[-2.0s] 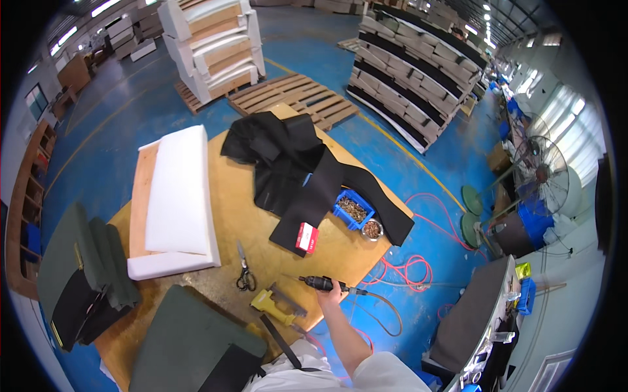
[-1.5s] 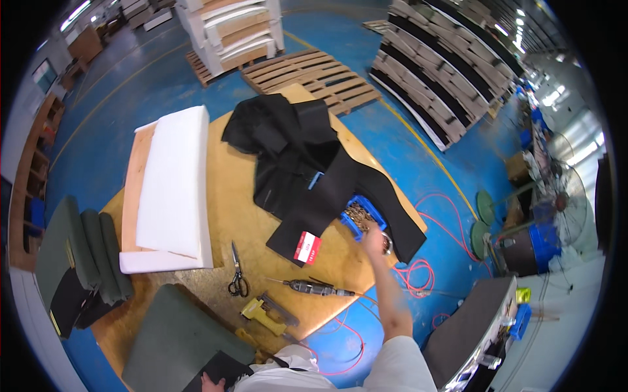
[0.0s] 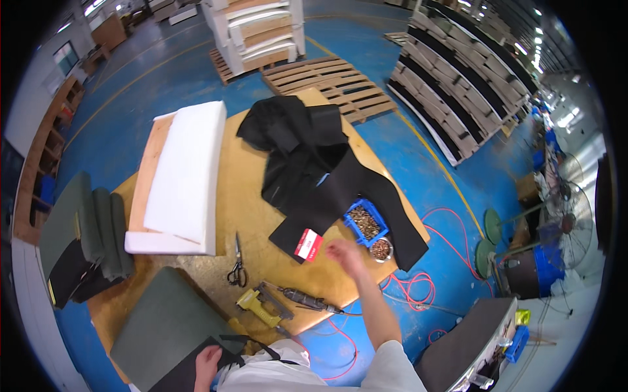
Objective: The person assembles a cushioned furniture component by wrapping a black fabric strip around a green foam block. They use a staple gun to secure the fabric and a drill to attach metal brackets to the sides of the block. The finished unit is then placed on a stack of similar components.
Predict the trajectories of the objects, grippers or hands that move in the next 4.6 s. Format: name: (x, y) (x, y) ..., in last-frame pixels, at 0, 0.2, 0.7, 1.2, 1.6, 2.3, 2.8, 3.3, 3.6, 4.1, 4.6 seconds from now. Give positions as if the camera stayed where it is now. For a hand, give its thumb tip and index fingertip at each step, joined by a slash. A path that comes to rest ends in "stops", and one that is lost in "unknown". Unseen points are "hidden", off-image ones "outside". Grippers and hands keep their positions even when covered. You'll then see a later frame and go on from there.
left hand: (220, 351)/(221, 349) (228, 316)/(243, 317) (227, 346)/(231, 344) outside outside outside outside outside outside outside outside
right hand: (336, 244)/(329, 246) (255, 307)/(248, 306) (269, 316)/(266, 315) (192, 373)/(191, 384) outside outside outside outside outside outside outside

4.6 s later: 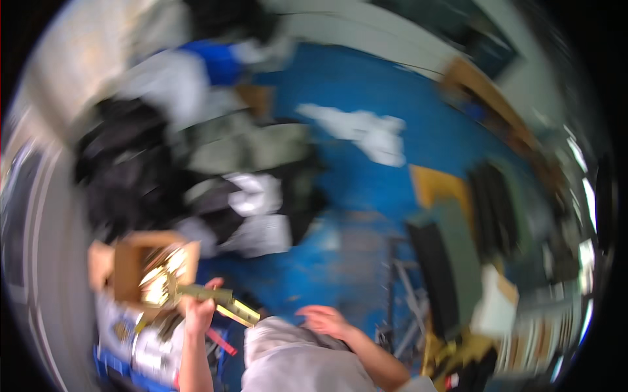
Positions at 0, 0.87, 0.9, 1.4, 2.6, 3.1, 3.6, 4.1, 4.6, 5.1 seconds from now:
brass metal bracket: (204, 293) (429, 225) stops
brass metal bracket: (238, 311) (447, 327) (452, 325) (471, 312) (472, 315) (472, 314) (470, 313) (466, 316) (475, 315) (474, 315)
left hand: (214, 302)/(217, 283) (415, 234)/(410, 231) (415, 232)/(411, 228) (408, 230)/(412, 228) (444, 325)/(456, 317) stops
right hand: (310, 315)/(300, 315) (425, 341)/(421, 345) (430, 339)/(426, 344) (453, 328)/(452, 335) (444, 336)/(442, 335) (459, 315)/(457, 314) (456, 314)/(454, 313) (454, 311)/(456, 313) (445, 336)/(444, 333) (445, 328)/(443, 327)

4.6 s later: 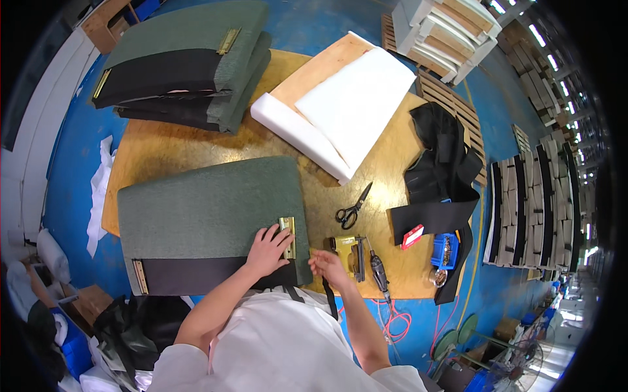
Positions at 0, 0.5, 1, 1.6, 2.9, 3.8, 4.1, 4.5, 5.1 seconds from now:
left hand: (286, 263)/(292, 236) (287, 260)/(292, 234) (286, 262)/(292, 236) (286, 261)/(290, 234) (165, 284)/(152, 275) (169, 288)/(154, 278) (172, 293)/(157, 284) stops
right hand: (314, 258)/(312, 253) (300, 257)/(298, 257) (291, 251)/(291, 248) (297, 248)/(299, 243) (160, 259)/(161, 260) (161, 257)/(162, 253) (174, 275)/(174, 276) (165, 281)/(168, 280) (163, 276)/(165, 275)

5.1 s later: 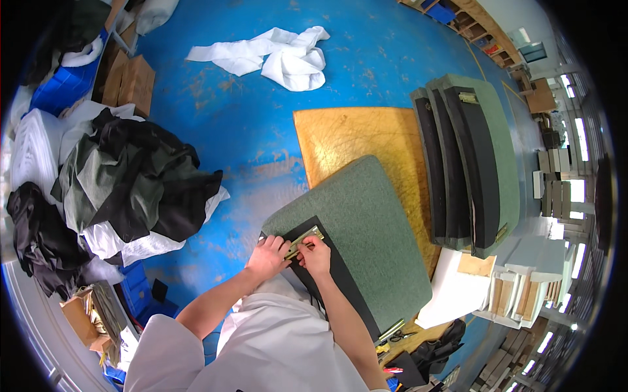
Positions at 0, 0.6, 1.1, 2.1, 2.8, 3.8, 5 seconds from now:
handful of copper-colored screws: hidden hidden hidden hidden hidden (388, 384) (360, 353)
left hand: (288, 263)/(289, 244) (273, 255)/(275, 232) (288, 287)/(290, 287) (321, 331)/(319, 321) (293, 331)/(293, 324) (398, 378)/(390, 382) (364, 351)/(364, 351)
right hand: (299, 244)/(300, 244) (314, 282)/(314, 279) (360, 373)/(360, 371) (357, 389)/(357, 388) (358, 388)/(359, 388) (387, 389)/(390, 386) (355, 360)/(360, 358)

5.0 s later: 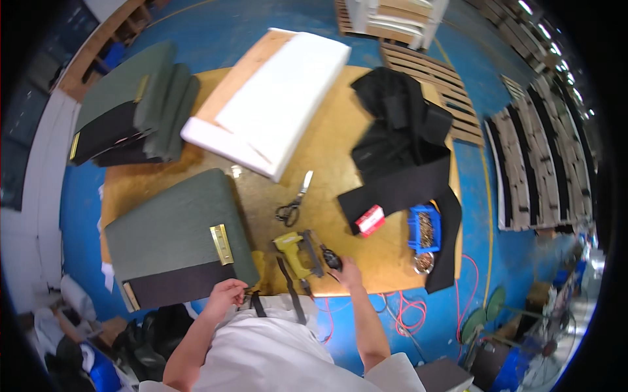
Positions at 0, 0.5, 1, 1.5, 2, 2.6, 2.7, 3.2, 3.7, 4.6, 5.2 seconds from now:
black pneumatic screwdriver: (336, 264) (315, 274) (220, 253) (205, 240) (204, 237) (197, 236) (199, 249) (215, 277) (205, 266) (235, 304) (231, 300)
handful of copper-colored screws: (238, 295) hidden hidden hidden hidden hidden hidden hidden hidden (228, 273) hidden
left hand: (242, 289)/(247, 287) (251, 263)/(258, 270) (240, 229)/(248, 240) (245, 225)/(250, 237) (245, 226)/(249, 235) (245, 225)/(249, 234) (250, 236)/(255, 247) (256, 257)/(259, 271) (255, 254)/(259, 266) (230, 274)/(236, 274) (228, 250)/(233, 248)
right hand: (334, 270)/(342, 259) (332, 268)/(321, 276) (239, 262)/(255, 245) (218, 248)/(241, 235) (217, 243)/(238, 230) (210, 247)/(235, 226) (213, 265)/(236, 239) (227, 291)/(248, 267) (217, 271)/(238, 265) (250, 319)/(267, 290) (251, 317)/(259, 285)

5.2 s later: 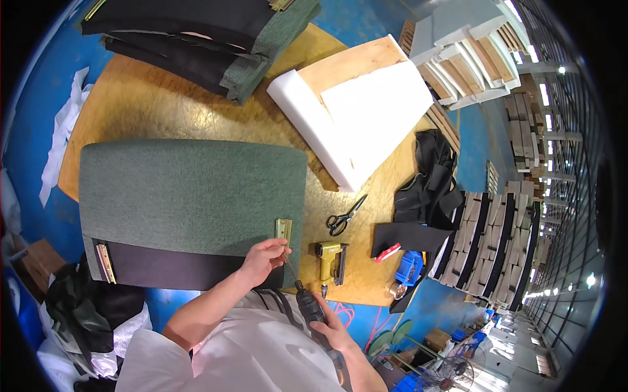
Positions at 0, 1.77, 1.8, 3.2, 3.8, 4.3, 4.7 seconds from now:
black pneumatic screwdriver: (314, 316) (322, 299) (323, 303) (314, 277) (310, 318) (205, 307) (130, 276)
brass metal bracket: (105, 263) (105, 263) (105, 263) (105, 263) (105, 263) (105, 261) (118, 252)
left hand: (281, 247)/(284, 244) (280, 251)/(286, 254) (279, 250)/(285, 254) (294, 249)/(301, 255) (273, 273)/(274, 282) (122, 262)/(113, 263) (138, 256)/(129, 254)
right hand: (310, 325)/(315, 294) (314, 309)/(327, 275) (314, 315)/(326, 282) (305, 290)/(312, 259) (310, 327)/(305, 293) (202, 317)/(195, 283) (126, 291)/(125, 254)

